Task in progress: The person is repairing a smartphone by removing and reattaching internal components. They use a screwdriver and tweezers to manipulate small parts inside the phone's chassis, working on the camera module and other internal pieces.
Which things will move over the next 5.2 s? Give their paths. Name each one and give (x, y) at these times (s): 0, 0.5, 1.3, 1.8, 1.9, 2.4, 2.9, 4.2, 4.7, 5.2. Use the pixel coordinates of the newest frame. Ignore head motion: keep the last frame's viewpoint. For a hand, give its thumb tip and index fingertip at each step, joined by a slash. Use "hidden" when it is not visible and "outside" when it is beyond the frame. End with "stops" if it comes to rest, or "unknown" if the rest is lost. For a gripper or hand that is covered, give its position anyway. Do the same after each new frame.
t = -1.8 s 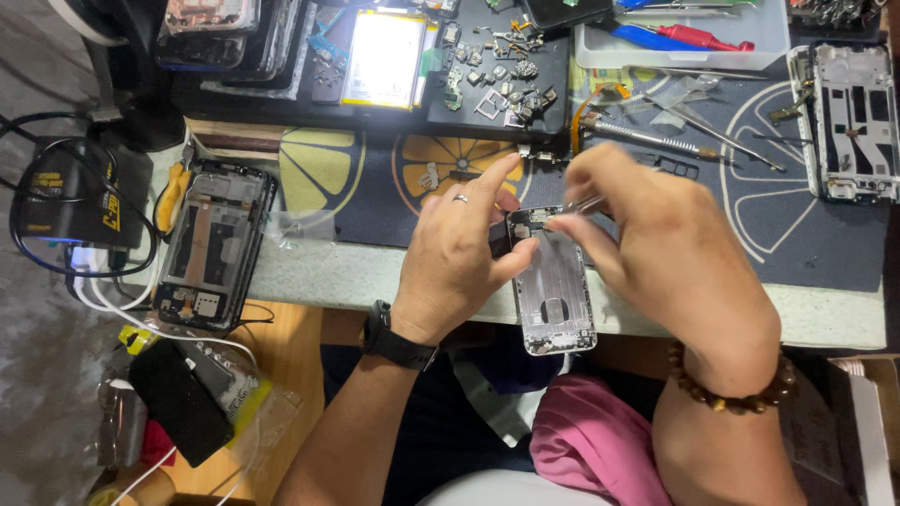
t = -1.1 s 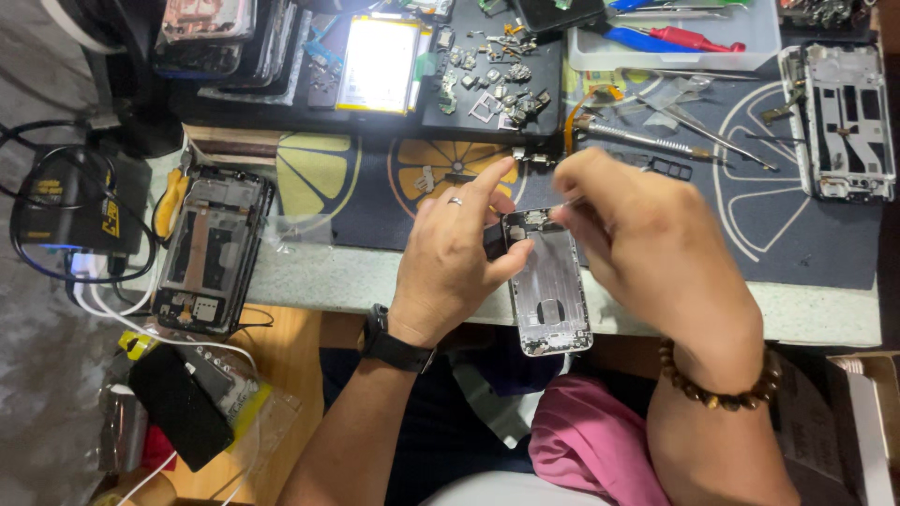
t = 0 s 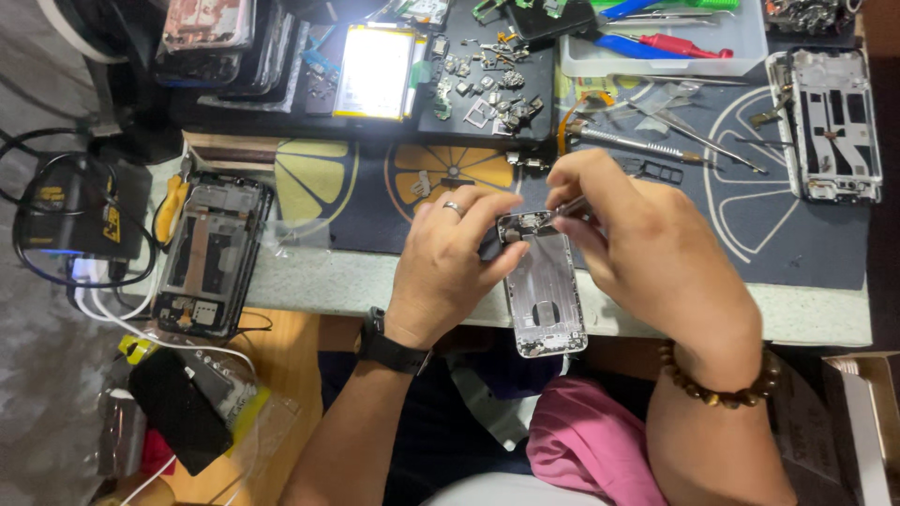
silver precision screwdriver with red cap: (574, 207) (584, 209) (741, 154) (604, 192) (594, 194) (596, 192) (593, 184) (565, 201) (583, 193) (621, 188)
left hand: (522, 249)/(514, 205) (524, 252)/(512, 231) (589, 194)/(587, 184) (523, 239)/(512, 214) (523, 248)/(509, 216) (522, 251)/(506, 220) (523, 250)/(510, 221) (521, 247)/(515, 223) (521, 248)/(518, 225) (534, 234)/(528, 215)
right hand: (552, 221)/(563, 177) (563, 228)/(572, 188) (700, 159)/(777, 136) (575, 204)/(591, 174) (569, 209)/(584, 178) (566, 207)/(586, 178) (549, 191)/(583, 164) (557, 200)/(563, 167) (561, 203)/(573, 164) (590, 202)/(617, 164)

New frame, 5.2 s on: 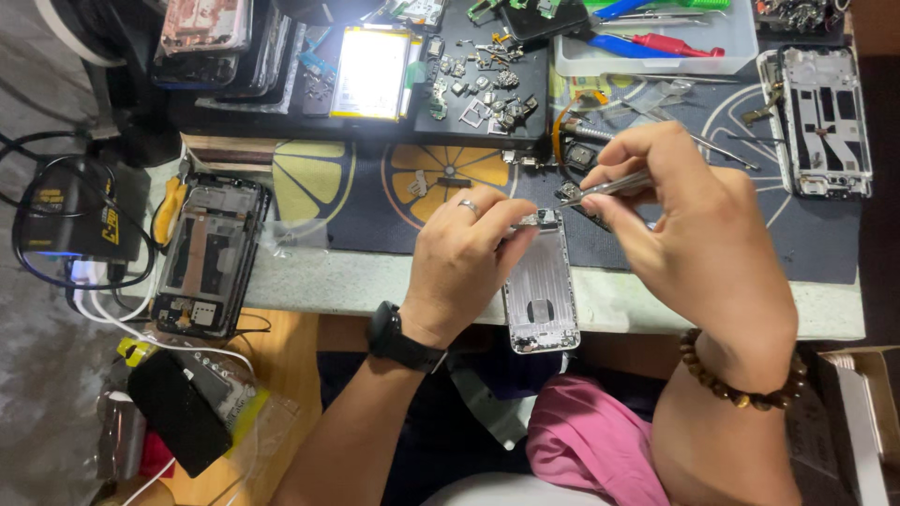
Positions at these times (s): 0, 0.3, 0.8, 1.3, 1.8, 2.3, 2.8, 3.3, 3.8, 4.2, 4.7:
silver precision screwdriver with red cap: (619, 184) (648, 183) (676, 169) (570, 204) (561, 201) (542, 200) (549, 200) (557, 199) (555, 200) (553, 205) (579, 204)
left hand: (533, 231)/(528, 213) (563, 213)/(560, 207) (567, 190)/(572, 172) (514, 249)/(505, 214) (517, 251)/(504, 217) (518, 250)/(504, 213) (518, 251)/(506, 216) (519, 252)/(505, 215) (518, 252)/(504, 215) (516, 251)/(502, 218) (522, 246)/(513, 214)
right hand: (588, 198)/(615, 160) (620, 190)/(658, 155) (639, 175)/(682, 140) (546, 219)/(565, 185) (540, 212)/(555, 185) (522, 207)/(536, 168) (526, 211)/(538, 177) (528, 211)/(551, 175) (532, 208)/(550, 173) (538, 213)/(546, 181) (552, 219)/(568, 182)

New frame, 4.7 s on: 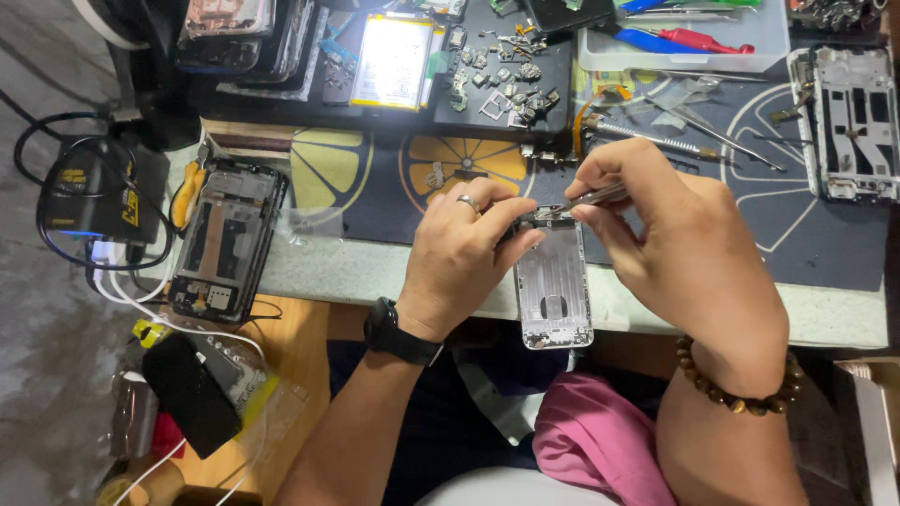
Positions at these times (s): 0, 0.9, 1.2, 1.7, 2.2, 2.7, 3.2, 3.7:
silver precision screwdriver with red cap: (602, 195) (755, 159) (685, 183) (614, 217) (618, 218) (619, 215) (621, 205) (615, 206)
left hand: (539, 238)/(531, 205) (576, 192)/(578, 179) (522, 232)/(519, 208) (533, 254)/(529, 204) (568, 302)/(534, 223) (536, 264)/(537, 230) stops
right hand: (573, 210)/(592, 172) (709, 159)/(784, 126) (647, 190)/(689, 158) (588, 226)/(607, 197) (594, 227)/(607, 199) (594, 227)/(611, 198) (583, 208)/(618, 181) (585, 218)/(610, 177)

